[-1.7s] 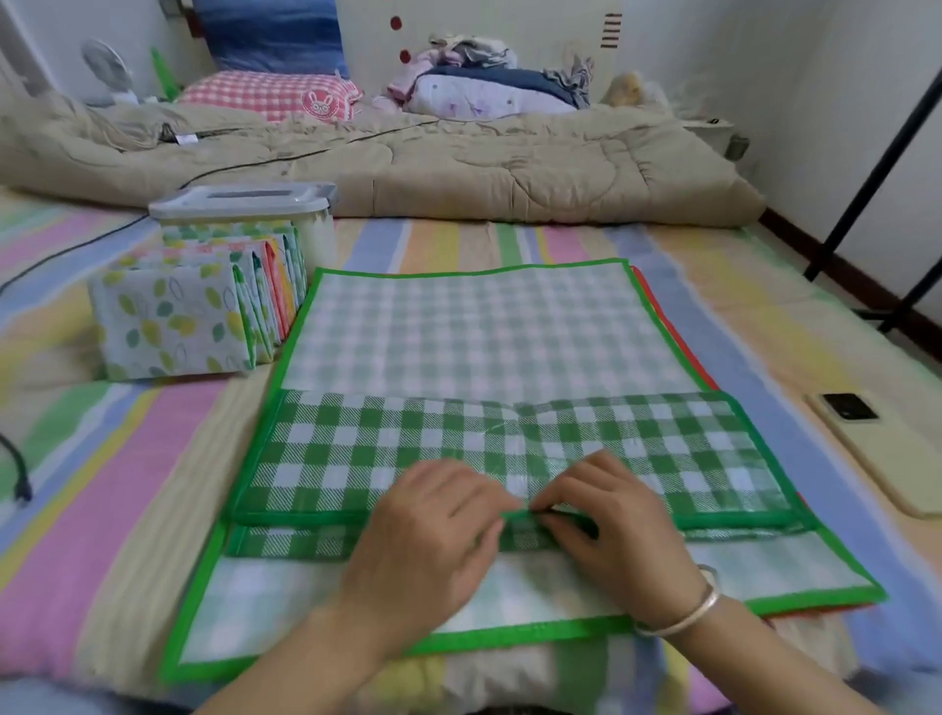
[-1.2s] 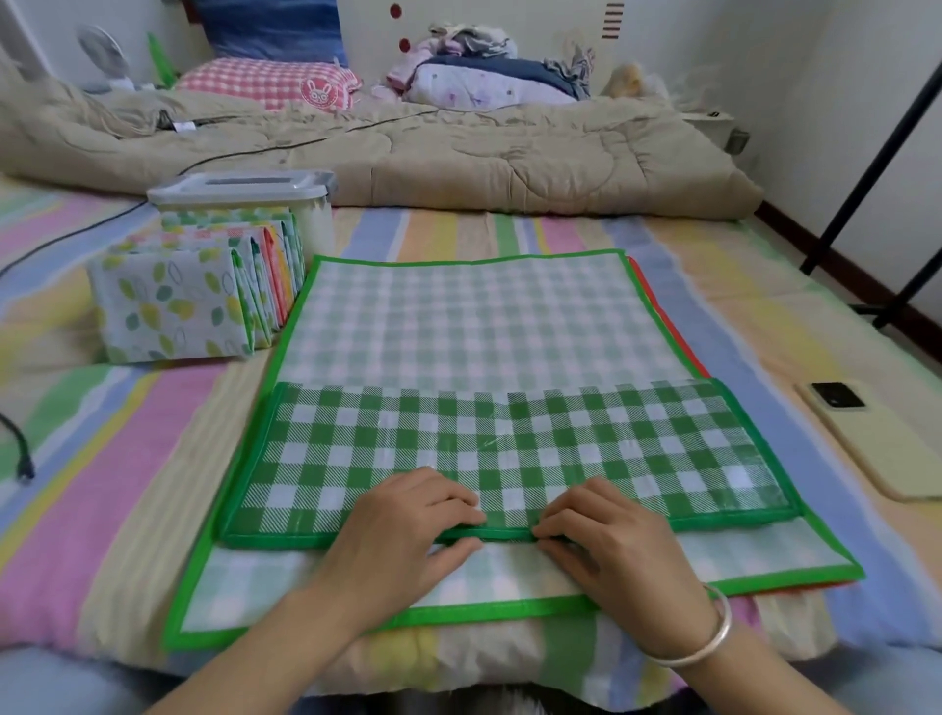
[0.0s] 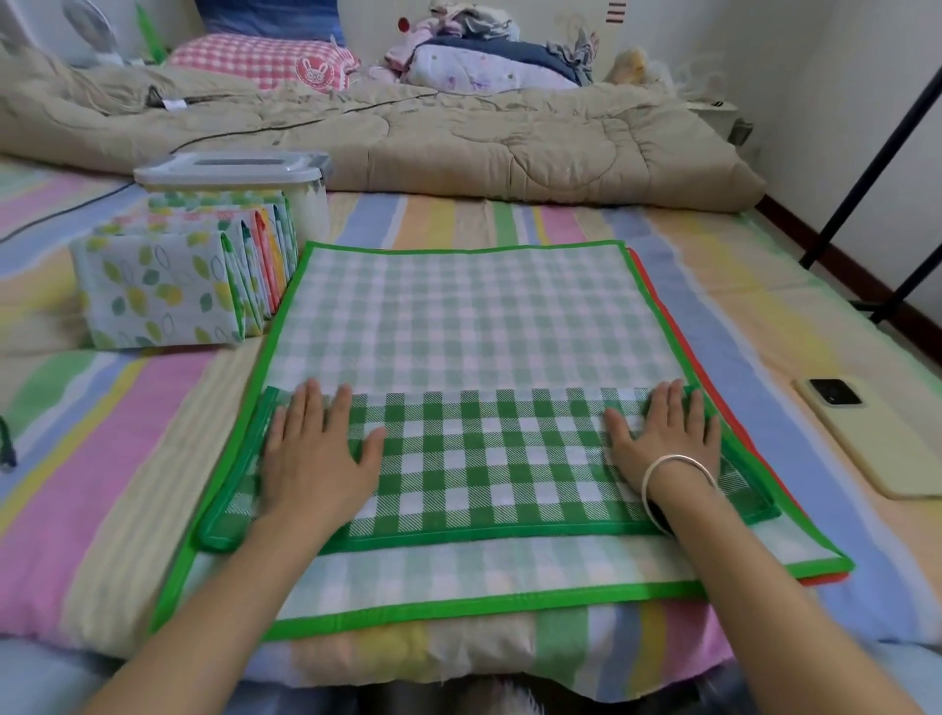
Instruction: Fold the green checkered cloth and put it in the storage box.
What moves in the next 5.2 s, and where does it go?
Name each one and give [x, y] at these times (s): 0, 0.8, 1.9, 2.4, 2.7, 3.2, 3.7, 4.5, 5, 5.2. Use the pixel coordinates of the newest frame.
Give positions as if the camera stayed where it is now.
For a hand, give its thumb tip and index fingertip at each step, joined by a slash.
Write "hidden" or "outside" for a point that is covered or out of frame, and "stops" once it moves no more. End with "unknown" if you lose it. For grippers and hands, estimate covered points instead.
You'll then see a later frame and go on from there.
dark green checkered cloth: [486, 463] [465, 462] [475, 460] [459, 466] [449, 462] [454, 460] [442, 466] [429, 466] [442, 467] [459, 465]
left hand: [378, 419]/[339, 375] [597, 429]/[615, 419] [646, 516]/[603, 443] [651, 524]/[617, 430] [527, 438]/[555, 451] [531, 488]/[529, 456] [426, 422]/[437, 410] [340, 402]/[303, 387] [284, 444]/[260, 461] [316, 404]/[300, 434]
right hand: [613, 406]/[668, 379] [671, 424]/[684, 361] [664, 372]/[682, 381] [644, 380]/[651, 387] [529, 393]/[551, 403] [525, 412]/[530, 415] [507, 420]/[522, 374] [375, 476]/[381, 390] [367, 509]/[371, 390] [370, 556]/[372, 396]

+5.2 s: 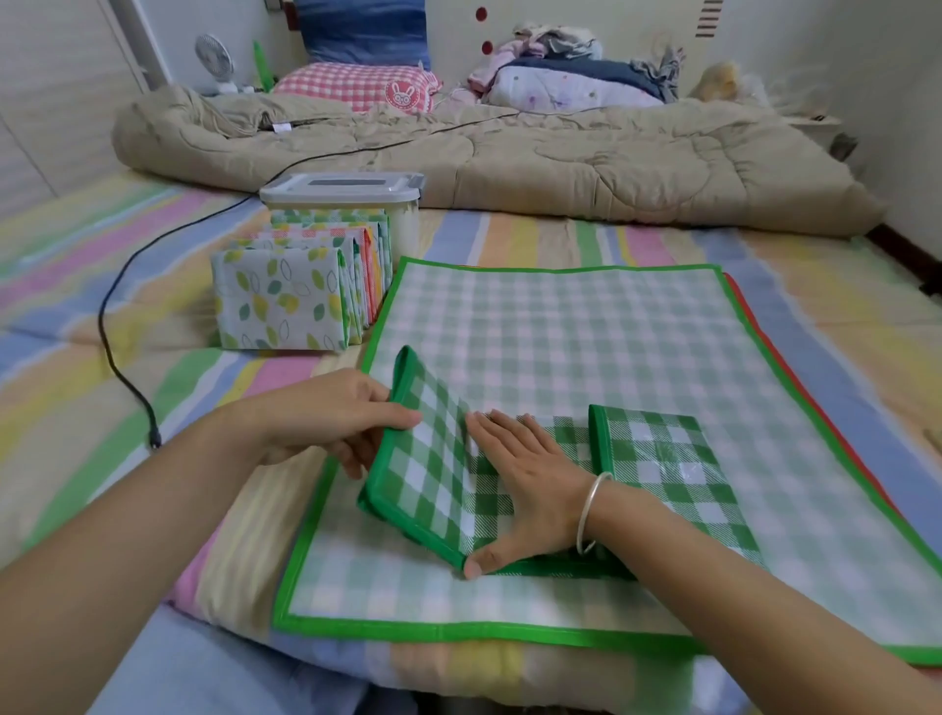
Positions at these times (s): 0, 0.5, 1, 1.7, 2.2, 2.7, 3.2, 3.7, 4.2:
dark green checkered cloth: [556, 489] [601, 502] [599, 489] [599, 492] [601, 492] [608, 481] [549, 471] [531, 499] [532, 500]
left hand: [422, 417]/[407, 444] [594, 439]/[558, 470] [607, 495]/[599, 416] [620, 547]/[604, 435] [623, 550]/[600, 439] [629, 502]/[591, 421] [505, 407]/[522, 398] [480, 408]/[481, 346] [509, 476]/[505, 408]
right hand: [466, 571]/[467, 411] [589, 383]/[592, 396] [576, 443]/[584, 425] [619, 488]/[601, 420] [672, 456]/[698, 416] [640, 500]/[669, 467] [616, 540]/[564, 472] [595, 544]/[561, 511] [601, 563]/[550, 514]

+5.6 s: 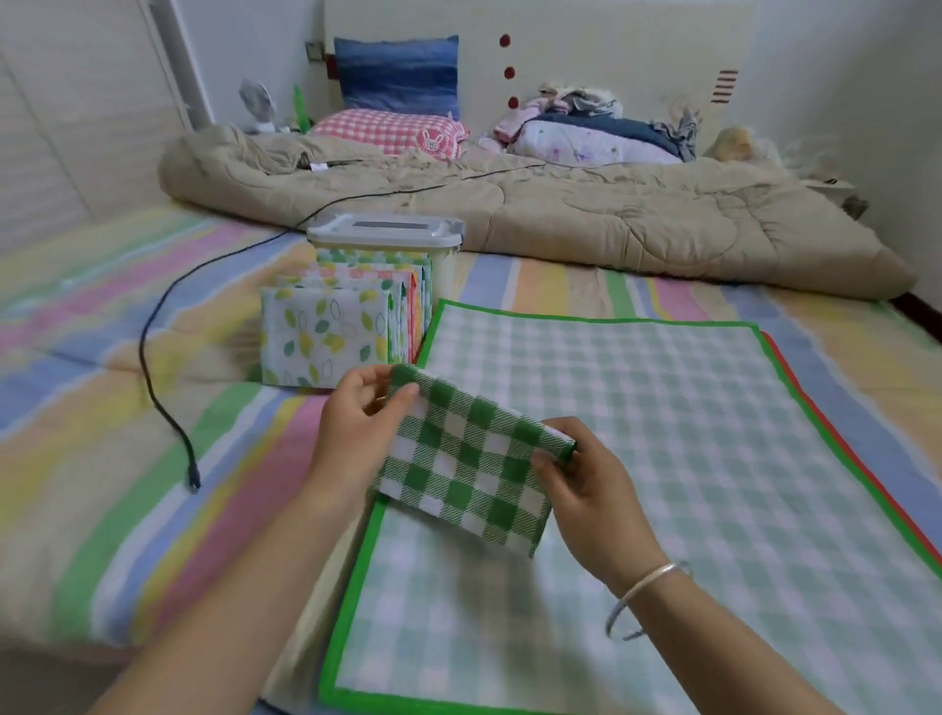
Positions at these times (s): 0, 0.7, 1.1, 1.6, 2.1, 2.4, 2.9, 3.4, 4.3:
dark green checkered cloth: [471, 460] [330, 350] [351, 341] [323, 356] [303, 380] stops
light green checkered cloth: [626, 479] [626, 479] [626, 479] [626, 479] [626, 479] [626, 479] [625, 458] [643, 496] [612, 455]
left hand: [416, 385]/[403, 372] [275, 307]/[257, 303] [300, 304]/[284, 295] [281, 367]/[249, 322] [380, 447]/[389, 413] [607, 655]/[605, 585] [589, 647]/[590, 631] [595, 461]/[571, 457] [574, 536]/[547, 488]
right hand: [535, 455]/[527, 447] [374, 324]/[395, 321] [392, 312]/[418, 312] [362, 338]/[409, 316] [477, 487]/[476, 482] [620, 663]/[616, 596] [719, 649]/[704, 641] [719, 492]/[743, 502] [650, 433]/[659, 430]

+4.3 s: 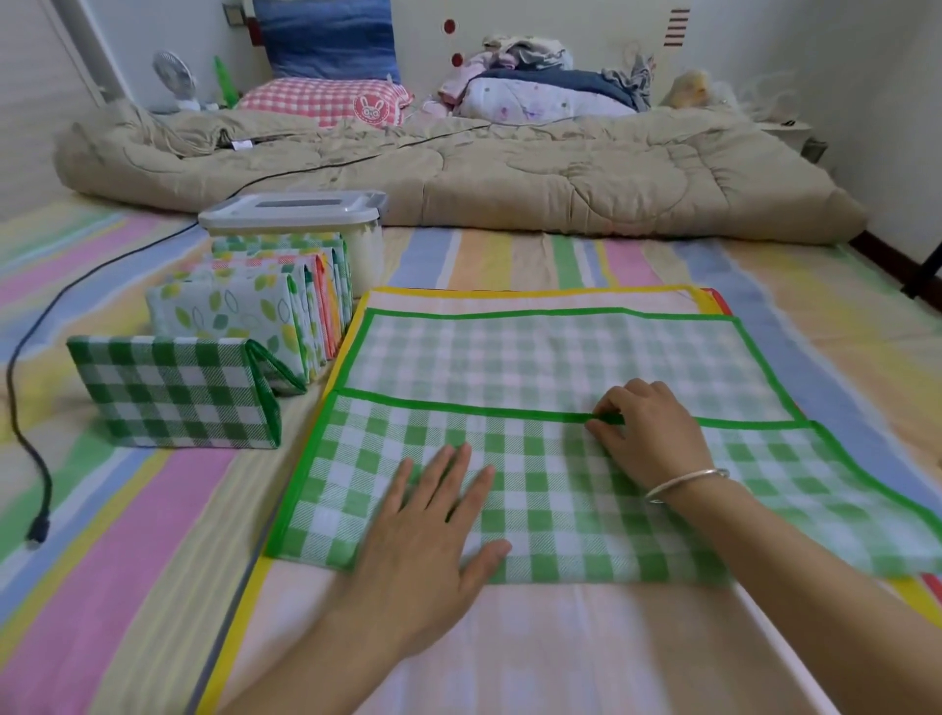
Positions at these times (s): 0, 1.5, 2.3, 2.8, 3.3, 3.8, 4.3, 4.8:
light green checkered cloth: [556, 435] [559, 432] [564, 440] [564, 443] [541, 438] [557, 439] [578, 493] [573, 517]
left hand: [499, 537]/[477, 483] [419, 520]/[376, 488] [384, 554]/[382, 476] [537, 475]/[541, 434] [533, 493]/[522, 474] [531, 492]/[522, 467] [558, 530]/[530, 565] [507, 610]/[507, 580]
right hand: [586, 411]/[597, 406] [553, 559]/[554, 472] [734, 524]/[725, 456] [690, 462]/[704, 439] [564, 321]/[560, 288] [602, 282]/[605, 279] [642, 525]/[627, 519] [626, 603]/[613, 578]

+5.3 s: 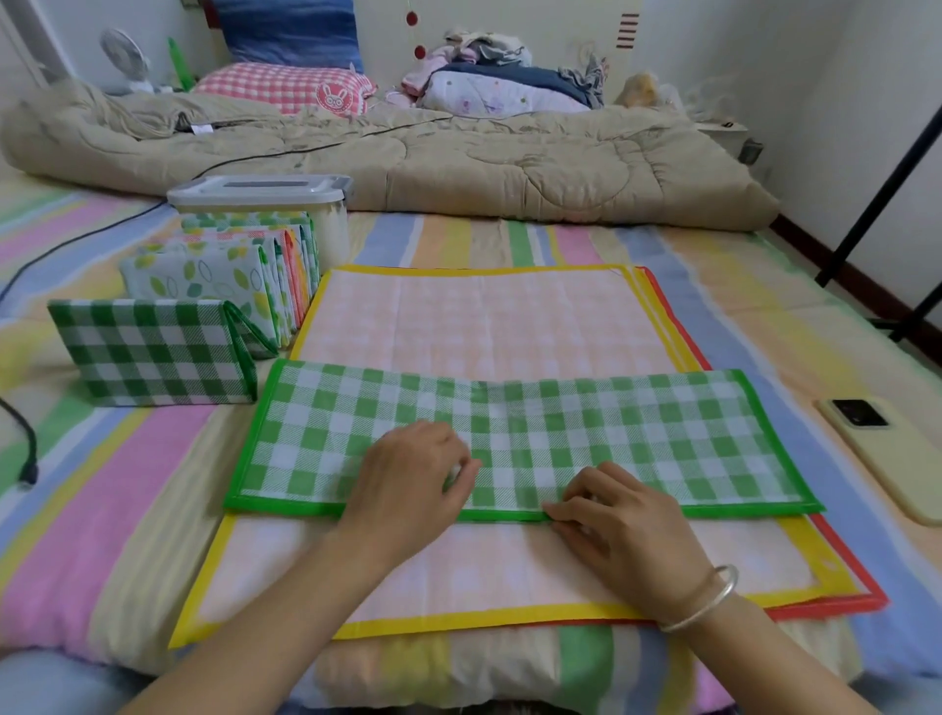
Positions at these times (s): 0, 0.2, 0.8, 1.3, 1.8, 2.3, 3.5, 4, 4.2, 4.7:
light green checkered cloth: [518, 445] [520, 442] [514, 455] [514, 453] [518, 450] [516, 453] [485, 468] [476, 467] [478, 467] [453, 465]
left hand: [482, 458]/[470, 466] [521, 444]/[512, 380] [520, 459]/[506, 399] [521, 460]/[507, 399] [507, 426]/[509, 385] [377, 421]/[341, 373] [615, 472]/[607, 415] [642, 512]/[610, 406] [644, 515]/[614, 399] [593, 445]/[587, 424]
right hand: [551, 514]/[550, 516] [551, 523]/[545, 518] [547, 416]/[561, 378] [633, 407]/[675, 364] [543, 420]/[556, 376] [541, 421]/[552, 378] [653, 413]/[682, 388] [675, 387]/[712, 401] [698, 414]/[715, 419] [591, 353]/[613, 362]

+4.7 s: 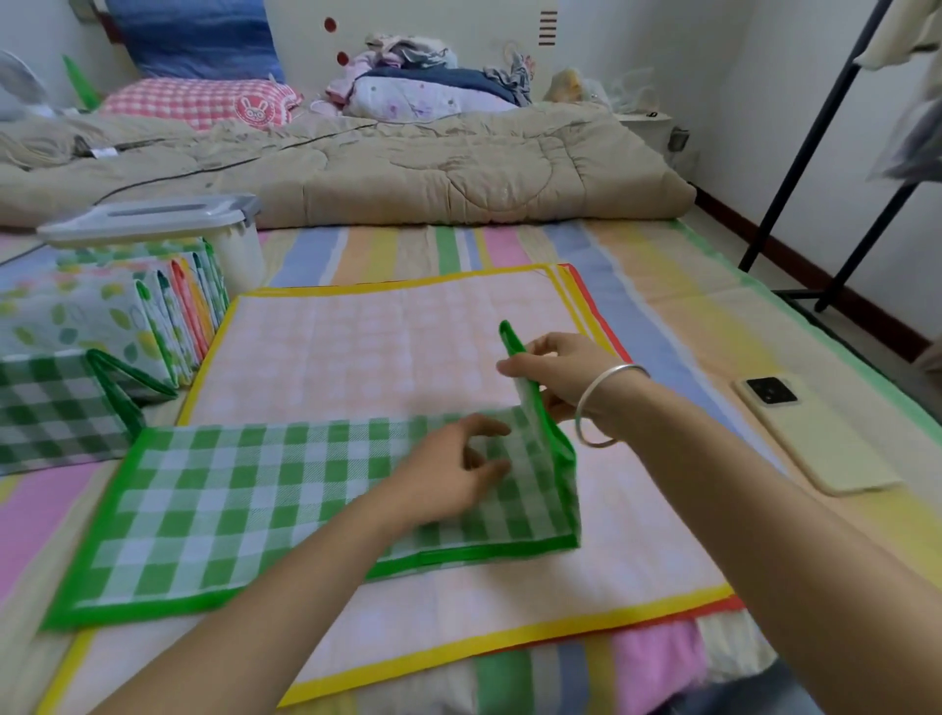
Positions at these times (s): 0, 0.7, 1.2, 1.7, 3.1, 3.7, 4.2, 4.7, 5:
light green checkered cloth: [361, 498] [342, 503] [371, 494] [413, 496] [412, 504] [447, 504] [470, 496] stops
left hand: [510, 457]/[507, 435] [437, 510]/[434, 482] [465, 500]/[469, 471] [304, 428]/[318, 424] [225, 505]/[211, 533] [417, 430]/[392, 459] [423, 438]/[415, 432] [411, 490]/[381, 414] [461, 533]/[444, 441]
right hand: [496, 363]/[520, 370] [464, 417]/[457, 406] [468, 422]/[498, 387] [392, 453]/[380, 420] [336, 610]/[318, 452] [432, 373]/[408, 343] [438, 436]/[455, 417] [442, 441]/[455, 412] [448, 439]/[454, 411]

